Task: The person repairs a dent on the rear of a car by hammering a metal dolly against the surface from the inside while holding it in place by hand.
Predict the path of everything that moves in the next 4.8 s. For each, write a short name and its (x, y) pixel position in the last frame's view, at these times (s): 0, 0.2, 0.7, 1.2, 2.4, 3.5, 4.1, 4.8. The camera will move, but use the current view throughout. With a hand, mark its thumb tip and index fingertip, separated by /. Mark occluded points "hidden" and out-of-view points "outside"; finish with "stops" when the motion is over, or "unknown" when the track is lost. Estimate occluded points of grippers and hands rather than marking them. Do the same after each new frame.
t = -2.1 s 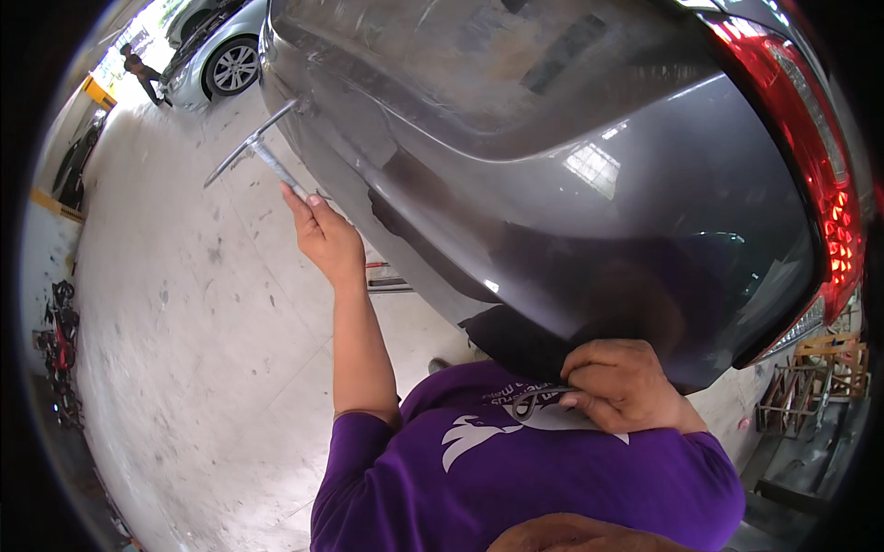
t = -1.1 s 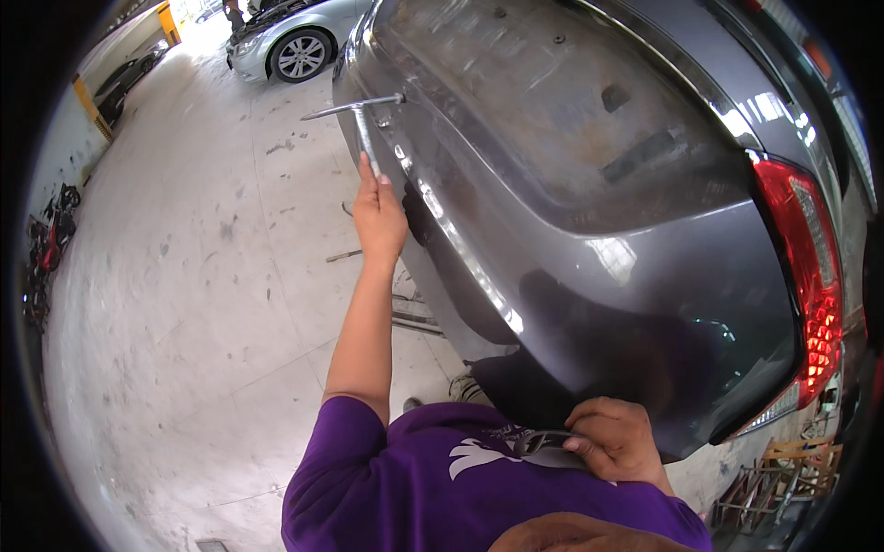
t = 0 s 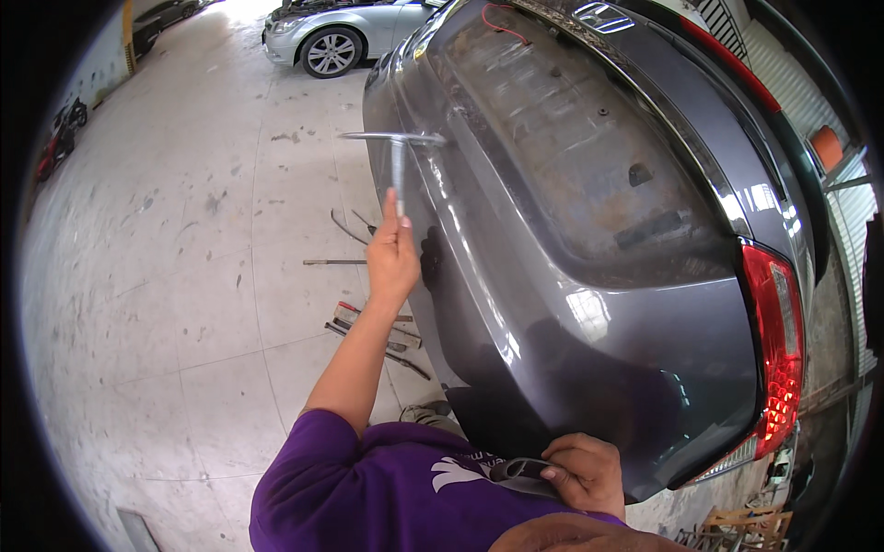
silver T-shaped body hammer: (398, 166) (397, 167) (392, 163) (401, 165) (410, 171) (381, 157) (412, 164) (383, 91)
left hand: (404, 221)/(392, 192) (405, 225)/(394, 191) (405, 221)/(393, 192) (398, 218)/(384, 186) (406, 224)/(395, 192) (398, 218)/(386, 189) (402, 218)/(392, 187) (350, 129)/(356, 107)

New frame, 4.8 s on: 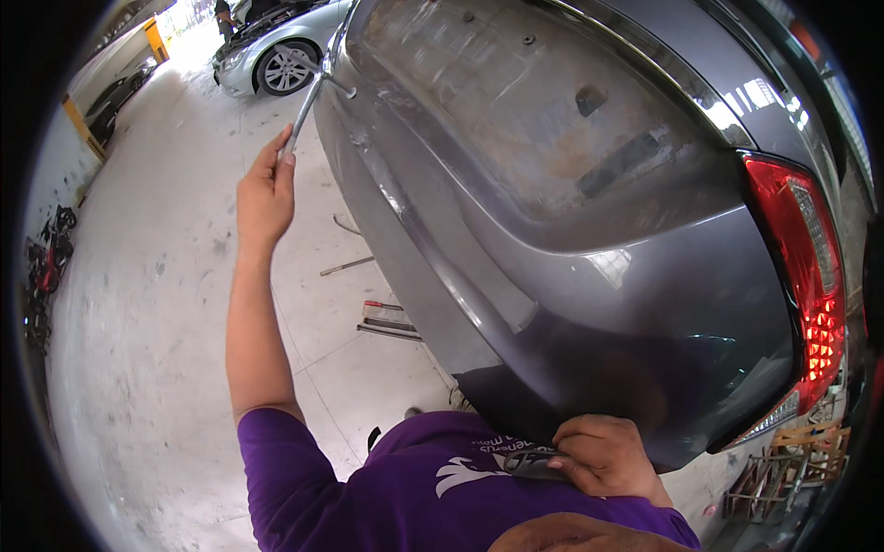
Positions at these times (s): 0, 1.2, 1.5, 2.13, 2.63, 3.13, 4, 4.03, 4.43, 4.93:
silver T-shaped body hammer: (305, 106) (340, 79) (334, 68) (340, 72) (331, 56) (338, 58) (330, 70) (340, 74) (321, 55) (336, 56)
left hand: (287, 155)/(287, 131) (308, 117)/(313, 94) (308, 114)/(312, 90) (310, 113)/(314, 90) (307, 110)/(313, 85) (309, 105)/(313, 82) (305, 121)/(311, 98) (304, 120)/(310, 97) (300, 101)/(303, 80) (305, 96)/(309, 77)

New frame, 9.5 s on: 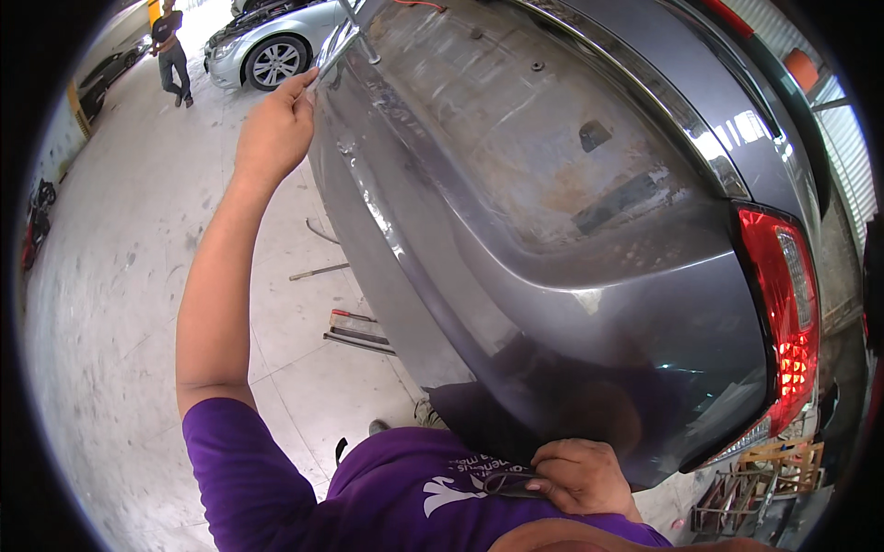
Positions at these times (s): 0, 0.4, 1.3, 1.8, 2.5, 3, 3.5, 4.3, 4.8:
silver T-shaped body hammer: (338, 51) (340, 51) (237, 172) (300, 443) (274, 357) (287, 322) (390, 245) (387, 211) (428, 244)
curved dark metal dolly: (511, 484) (516, 483) (514, 484) (524, 485) (536, 464) (534, 452) (555, 469) (546, 478) (369, 362)
left hand: (309, 97)/(316, 77) (310, 97)/(315, 78) (241, 221)/(231, 203) (306, 459)/(304, 455) (300, 368)/(299, 381) (301, 335)/(305, 352) (382, 283)/(376, 295) (395, 260)/(404, 272) (405, 274)/(415, 248)
right hand: (529, 484)/(544, 474) (531, 484)/(545, 473) (530, 485)/(546, 474) (542, 483)/(555, 471) (564, 465)/(569, 452) (567, 456)/(569, 452) (594, 472)/(583, 465) (584, 485)/(569, 465) (400, 366)/(410, 358)

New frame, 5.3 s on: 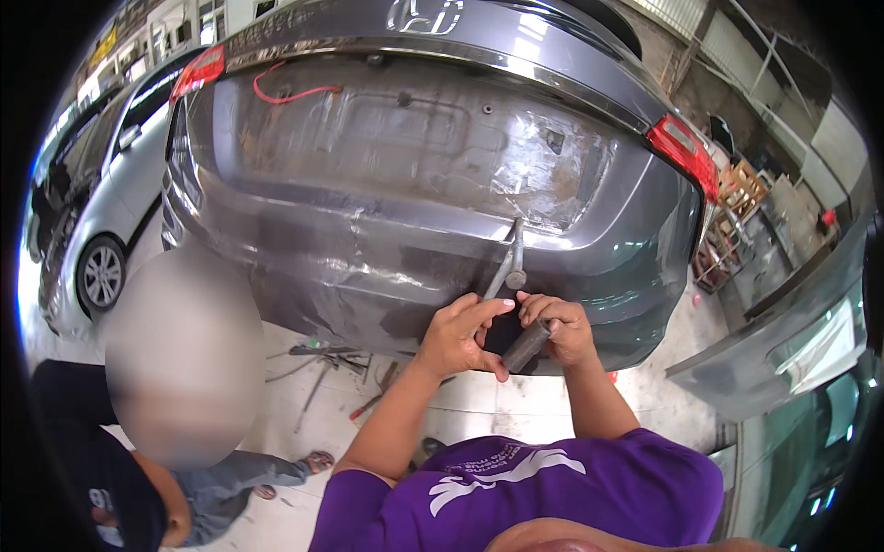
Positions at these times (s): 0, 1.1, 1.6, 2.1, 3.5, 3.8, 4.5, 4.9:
silver T-shaped body hammer: (503, 270) (547, 289) (539, 299) (572, 329) (484, 384) (445, 444) (310, 444) (314, 408)
curved dark metal dolly: (526, 345) (522, 335) (388, 405) (200, 348) (253, 305) (247, 306) (239, 321) (239, 329)
left hand: (516, 375)/(508, 302) (524, 344)/(534, 325) (394, 401)/(404, 376) (217, 342)/(199, 322) (265, 304)/(258, 291) (259, 305)/(253, 293) (246, 325)/(252, 315) (234, 339)/(257, 321)
right hand: (553, 326)/(534, 330) (533, 291)/(525, 300) (567, 276)/(544, 288) (607, 308)/(582, 321) (524, 386)/(494, 382) (471, 440)/(453, 433) (293, 446)/(297, 451) (275, 413)/(300, 418)

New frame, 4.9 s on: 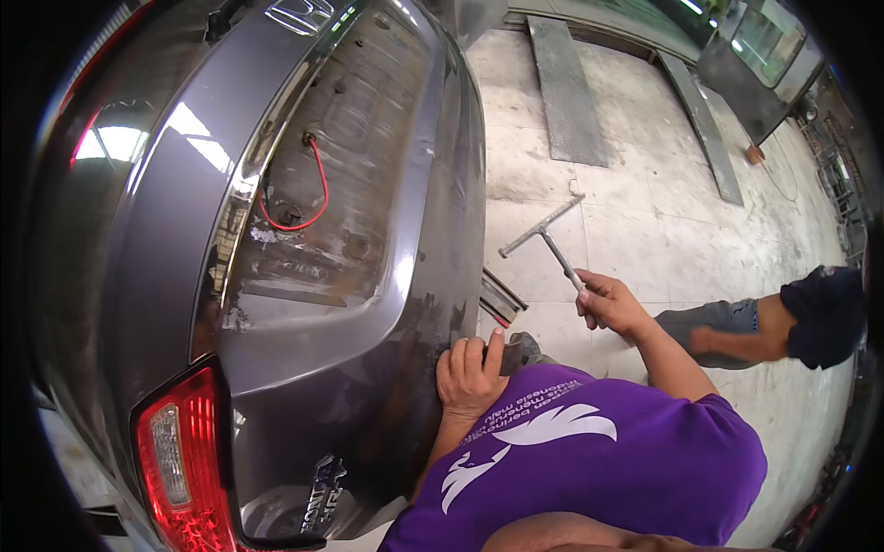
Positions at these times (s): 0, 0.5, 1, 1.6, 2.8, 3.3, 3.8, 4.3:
silver T-shaped body hammer: (559, 257) (474, 163) (455, 162) (502, 136) (487, 178) (462, 151) (450, 150) (482, 120)
curved dark metal dolly: (511, 356) (507, 359) (507, 361) (506, 359) (478, 361) (482, 362) stops
left hand: (524, 359)/(495, 333) (512, 355)/(496, 334) (518, 359)/(494, 333) (508, 356)/(491, 332) (491, 361)/(485, 346) (498, 365)/(485, 347) stops
right hand: (580, 293)/(570, 277) (527, 207)/(509, 181) (510, 192)/(488, 169) (532, 178)/(524, 160) (539, 227)/(526, 193) (511, 188)/(494, 171) (507, 177)/(490, 159) (523, 156)/(514, 144)

